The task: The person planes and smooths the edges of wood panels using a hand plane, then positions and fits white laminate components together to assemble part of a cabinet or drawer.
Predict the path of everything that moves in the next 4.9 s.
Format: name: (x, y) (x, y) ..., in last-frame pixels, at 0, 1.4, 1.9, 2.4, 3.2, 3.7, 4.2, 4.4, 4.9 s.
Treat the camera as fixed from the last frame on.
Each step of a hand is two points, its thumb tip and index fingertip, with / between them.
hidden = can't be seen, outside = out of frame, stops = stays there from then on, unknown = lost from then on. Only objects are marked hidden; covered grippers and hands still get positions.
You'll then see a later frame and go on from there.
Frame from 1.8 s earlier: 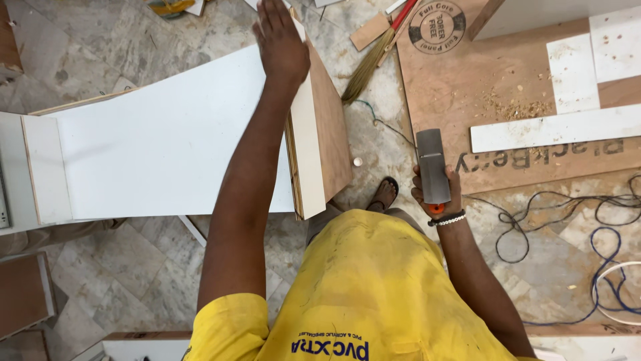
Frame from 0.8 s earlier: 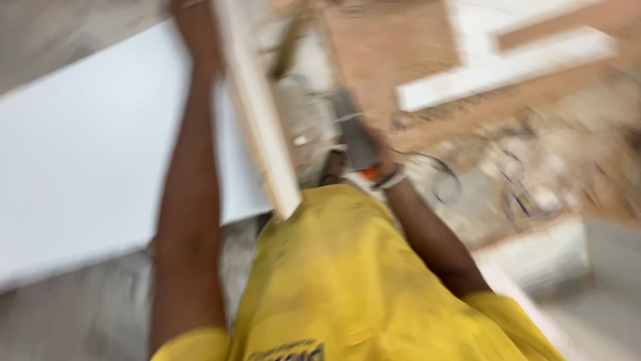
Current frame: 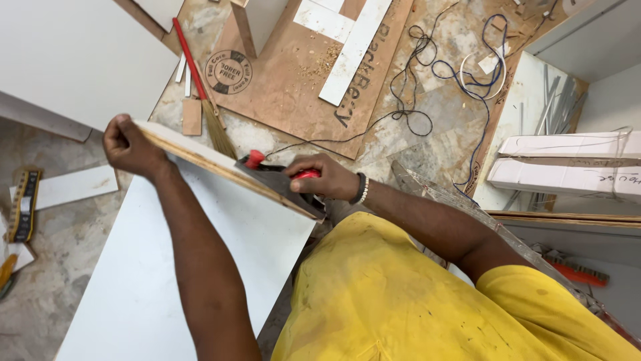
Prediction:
metal hand plane with red handle: (280, 186) hidden (324, 109) (342, 114) (297, 77) (323, 102) (320, 136) (306, 131) (250, 69)
white laminate panel with plywood end pieces: (165, 276) outside (121, 356) (148, 305) (258, 255) (230, 301) (193, 304) (188, 287) (188, 287)
left hand: (121, 119)/(125, 119) (159, 149)/(136, 129) (149, 146)/(142, 137) (169, 178)/(161, 179) (330, 198)/(302, 210) (324, 193)/(289, 202) (325, 210)/(300, 206) (323, 217)/(300, 214) (266, 102)/(264, 106)

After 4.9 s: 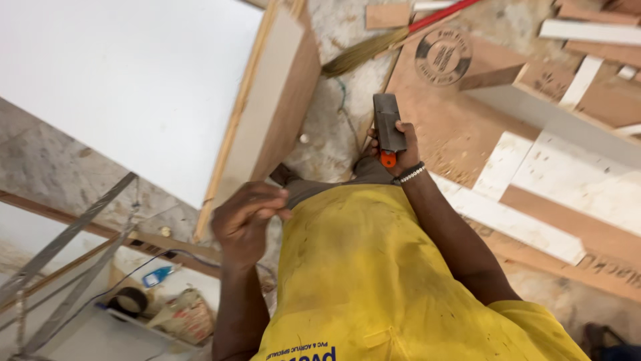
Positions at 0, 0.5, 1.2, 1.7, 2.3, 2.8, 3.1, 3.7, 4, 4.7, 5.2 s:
metal hand plane with red handle: (389, 127) (507, 73) outside outside outside outside outside outside outside outside outside
white laminate panel with plywood end pieces: (130, 85) (130, 85) (130, 85) (130, 85) (130, 85) (130, 85) (130, 85) (130, 85) (98, 36) (93, 31) (135, 58)
left hand: (269, 209)/(274, 199) (411, 76)/(416, 90) outside outside outside (212, 12)/(222, 27) (225, 3)/(224, 0) outside (250, 40)/(282, 64) (281, 62)/(301, 63) (312, 83)/(335, 85)
right hand: (401, 123)/(378, 122) (536, 64)/(498, 60) outside outside outside outside outside outside outside outside outside

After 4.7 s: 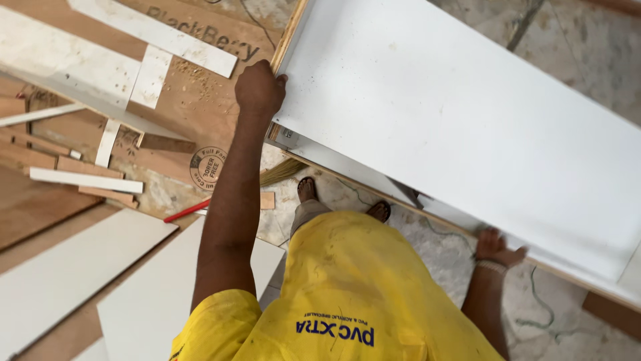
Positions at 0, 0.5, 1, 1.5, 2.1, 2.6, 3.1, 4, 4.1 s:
metal hand plane with red handle: (407, 193) (407, 193) (407, 193) (407, 193) (407, 193) (407, 193) (407, 193) (405, 199) (405, 212)
white laminate panel with plywood end pieces: (471, 135) (441, 121) (443, 110) (453, 110) (526, 158) (591, 149) (502, 147) (441, 136) (434, 136)
left hand: (285, 78)/(269, 78) (257, 58)/(239, 58) (209, 45)/(190, 33) (226, 41)/(206, 39) (268, 101)/(257, 105) (347, 116)/(331, 110) (349, 121)/(340, 120) (341, 140)/(334, 135) (340, 143)/(333, 136)
right hand: (531, 244)/(506, 227) (498, 220)/(493, 211) (511, 227)/(502, 215) (541, 210)/(522, 209) (640, 254)/(629, 249) outside (515, 234)/(483, 228) (406, 214)/(416, 209) (406, 218)/(417, 214)

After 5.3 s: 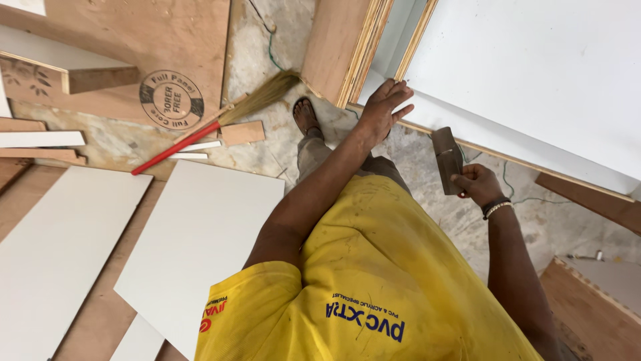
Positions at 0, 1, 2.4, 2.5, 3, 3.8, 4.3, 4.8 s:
metal hand plane with red handle: (448, 160) (383, 142) (443, 111) (443, 110) (448, 110) (462, 135) (450, 152) (461, 188)
left hand: (408, 91)/(404, 82) (381, 124)/(369, 121) (413, 129)/(411, 129) (407, 125)/(413, 128) (425, 130)/(421, 127) (444, 163)/(433, 167) (434, 177)/(425, 174) (419, 196)/(412, 194)
right hand: (454, 177)/(460, 175) (392, 153)/(393, 125) (452, 123)/(434, 106) (453, 123)/(433, 107) (460, 122)/(440, 105) (473, 146)/(451, 129) (457, 162)/(440, 148) (466, 194)/(448, 184)

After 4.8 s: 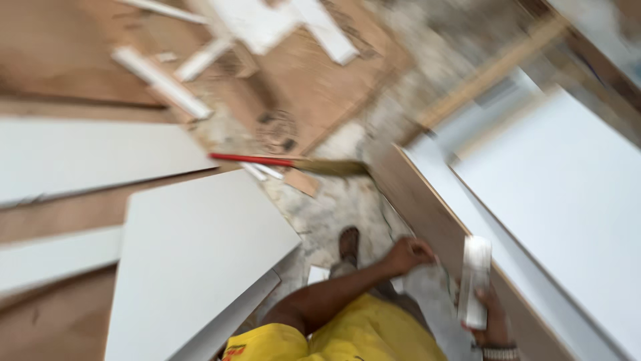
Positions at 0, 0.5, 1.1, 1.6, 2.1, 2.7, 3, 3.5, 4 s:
metal hand plane with red handle: (475, 283) outside outside outside outside outside outside outside outside
left hand: (435, 261)/(429, 259) (472, 318)/(470, 314) outside (494, 349)/(487, 351) outside outside outside outside outside
right hand: (478, 285)/(463, 277) outside outside outside outside outside outside outside outside

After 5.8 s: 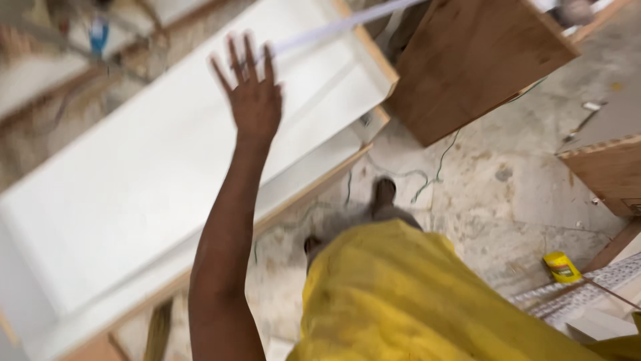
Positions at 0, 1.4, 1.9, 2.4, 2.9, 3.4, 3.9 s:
metal hand plane with red handle: hidden (408, 92) (377, 54) (358, 27) (384, 59) (405, 84) (376, 45)
long white edge strip: (340, 25) (321, 64) (321, 64) (321, 64) (321, 64) (321, 64) hidden
left hand: (279, 91)/(266, 55) (390, 87)/(354, 64) (394, 87)/(356, 63) (392, 82)/(354, 58) (392, 95)/(357, 64) (390, 95)/(356, 63) (396, 92)/(355, 66)

